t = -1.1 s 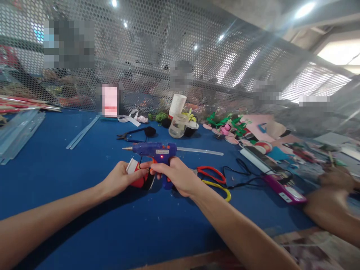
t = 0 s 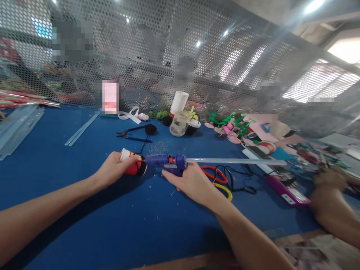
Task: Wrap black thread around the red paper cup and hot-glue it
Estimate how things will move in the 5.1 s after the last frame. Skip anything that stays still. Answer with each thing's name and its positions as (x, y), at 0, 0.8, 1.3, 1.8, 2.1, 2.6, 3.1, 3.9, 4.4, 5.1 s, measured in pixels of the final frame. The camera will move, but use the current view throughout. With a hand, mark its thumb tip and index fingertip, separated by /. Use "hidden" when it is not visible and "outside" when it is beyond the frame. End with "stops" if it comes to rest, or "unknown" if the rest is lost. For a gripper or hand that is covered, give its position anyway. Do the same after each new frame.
blue hot glue gun: (169, 163) (165, 168) (167, 169) (169, 163) (170, 163) (172, 162) (170, 163) (165, 170) (164, 172) (177, 153)
left hand: (139, 157)/(135, 167) (139, 154)/(136, 164) (139, 156)/(135, 167) (140, 158)/(132, 170) (140, 159)/(130, 171) (139, 161)/(126, 172) (139, 159)/(130, 171) (139, 155)/(138, 163) (139, 156)/(137, 165) (140, 155)/(129, 168)
right hand: (165, 172)/(176, 181) (167, 175)/(162, 175) (169, 175)/(163, 175) (168, 171)/(166, 173) (169, 172)/(168, 175) (168, 171)/(175, 178) (169, 172)/(168, 176) (171, 178)/(164, 180) (169, 179)/(164, 179) (172, 163)/(177, 172)

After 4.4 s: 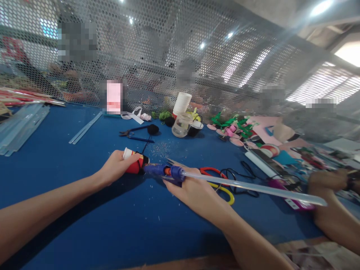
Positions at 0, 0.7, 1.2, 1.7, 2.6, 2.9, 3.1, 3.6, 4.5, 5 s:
red paper cup: (134, 163) (136, 163) (138, 165) (141, 170) (143, 174) stops
blue hot glue gun: (166, 172) (179, 153) (177, 146) (188, 157) stops
black thread: (146, 146) (146, 146) (146, 146) (145, 152) (157, 156) (156, 157) (156, 157) (155, 155) (154, 155) (152, 154)
left hand: (141, 155)/(139, 164) (142, 154)/(131, 167) (143, 158)/(132, 169) (146, 166)/(133, 177) (149, 165)/(141, 176) (149, 169)/(142, 180) (148, 171)/(142, 181) (146, 172)/(136, 183) (145, 175)/(132, 185) (144, 172)/(132, 183)
right hand: (170, 179)/(166, 179) (174, 163)/(179, 172) (175, 149)/(179, 155) (146, 153)/(147, 165) (158, 145)/(159, 153) (156, 148)/(157, 155) (154, 149)/(156, 157) (151, 153)/(156, 160) (149, 157)/(154, 163) (147, 157)/(152, 165)

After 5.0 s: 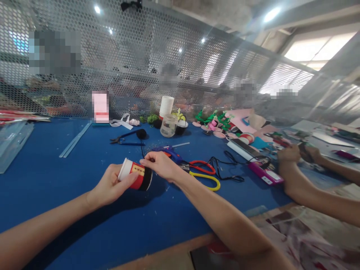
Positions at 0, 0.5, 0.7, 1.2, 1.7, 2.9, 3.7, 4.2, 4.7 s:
red paper cup: (136, 175) (131, 173) (129, 173) (126, 174) (126, 174) (126, 174) (138, 171) (134, 166) (133, 169)
blue hot glue gun: (173, 154) (168, 151) (169, 151) (164, 143) (163, 155) (166, 143) (162, 152) (166, 147) (168, 149)
left hand: (137, 174)/(127, 186) (137, 164)/(125, 174) (133, 163)/(119, 172) (132, 148)/(125, 147) (185, 145)/(181, 139) (129, 159)/(119, 172) (147, 165)/(142, 170) (141, 164)/(137, 170) (138, 171)/(134, 175)
right hand: (139, 161)/(145, 167) (172, 150)/(173, 153) (172, 157)/(173, 159) (169, 153)/(167, 144) (162, 162)/(162, 152) (167, 159)/(165, 154) (156, 165)/(150, 163) (160, 160)/(155, 161) (163, 161)/(160, 165)

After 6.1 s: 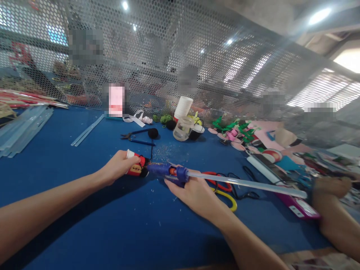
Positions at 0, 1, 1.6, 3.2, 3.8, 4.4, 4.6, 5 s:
blue hot glue gun: (170, 173) (170, 174) (171, 175) (175, 167) (169, 173) (177, 165) (189, 148) (183, 148)
left hand: (142, 159)/(141, 166) (142, 160)/(142, 165) (143, 161)/(141, 166) (143, 165)/(139, 171) (142, 161)/(138, 167) (142, 160)/(137, 166) (142, 160)/(136, 167) (143, 166)/(135, 172)
right hand: (170, 177)/(170, 180) (170, 180)/(168, 181) (171, 180)/(167, 181) (172, 176)/(173, 182) (170, 180)/(168, 182) (172, 173)/(175, 178) (182, 156)/(185, 161) (182, 150)/(187, 159)

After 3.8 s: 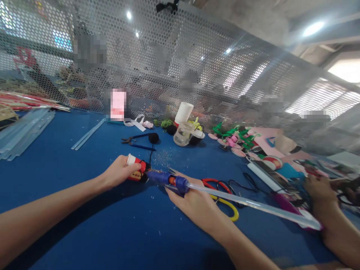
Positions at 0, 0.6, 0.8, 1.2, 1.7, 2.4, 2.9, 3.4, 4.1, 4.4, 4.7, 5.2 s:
red paper cup: (137, 169) (137, 169) (138, 167) (141, 169) (143, 170) (144, 175) (142, 176) (143, 178) (145, 178) (144, 177) (143, 176) (143, 169)
blue hot glue gun: (170, 180) (178, 171) (190, 154) (184, 154) (192, 163) stops
black thread: (151, 155) (151, 155) (151, 155) (151, 155) (148, 156) (149, 158) (156, 163) (157, 163) (154, 160) (152, 158) (151, 157) (144, 152)
left hand: (143, 166)/(139, 172) (142, 165)/(138, 171) (142, 165)/(137, 172) (144, 171)/(135, 177) (144, 174)/(135, 182) (147, 181)/(140, 187) (147, 169)/(142, 174) (148, 172)/(142, 178) (150, 179)/(144, 184) (149, 180)/(140, 187) (147, 180)/(138, 186) (145, 177)/(141, 185)
right hand: (171, 186)/(168, 189) (173, 180)/(176, 184) (183, 162)/(185, 167) (183, 155)/(188, 164) (148, 156)/(146, 163) (145, 163)/(145, 163) (156, 153)/(158, 157) (157, 152)/(159, 157) (152, 156)/(155, 162) (150, 159)/(153, 164) (150, 159)/(153, 163) (160, 148)/(153, 160)

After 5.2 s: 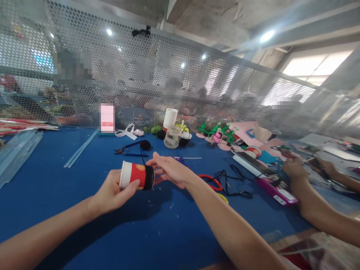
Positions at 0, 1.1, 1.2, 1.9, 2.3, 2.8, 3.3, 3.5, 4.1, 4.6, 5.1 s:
red paper cup: (137, 176) (137, 186) (136, 184) (132, 182) stops
blue hot glue gun: (178, 160) (178, 160) (178, 159) (175, 157) (165, 172) (163, 178) (162, 181) (161, 183) (161, 187) (162, 183) (164, 175)
left hand: (140, 183)/(137, 192) (144, 181)/(135, 188) (142, 179)/(133, 187) (138, 173)/(129, 183) (136, 172)/(133, 181) (136, 171)/(134, 180) (137, 170)/(135, 179) (137, 170)/(134, 178) (136, 170)/(134, 178) (136, 170)/(135, 178) (138, 174)/(128, 183)
right hand: (151, 155)/(146, 166) (152, 167)/(140, 172) (165, 157)/(162, 157) (173, 166)/(174, 167) (164, 183)/(166, 188) (165, 186)/(164, 187) (166, 187)/(167, 191) (166, 189)/(166, 192) (166, 190)/(166, 194) (166, 189)/(165, 192) (165, 183)/(166, 185)

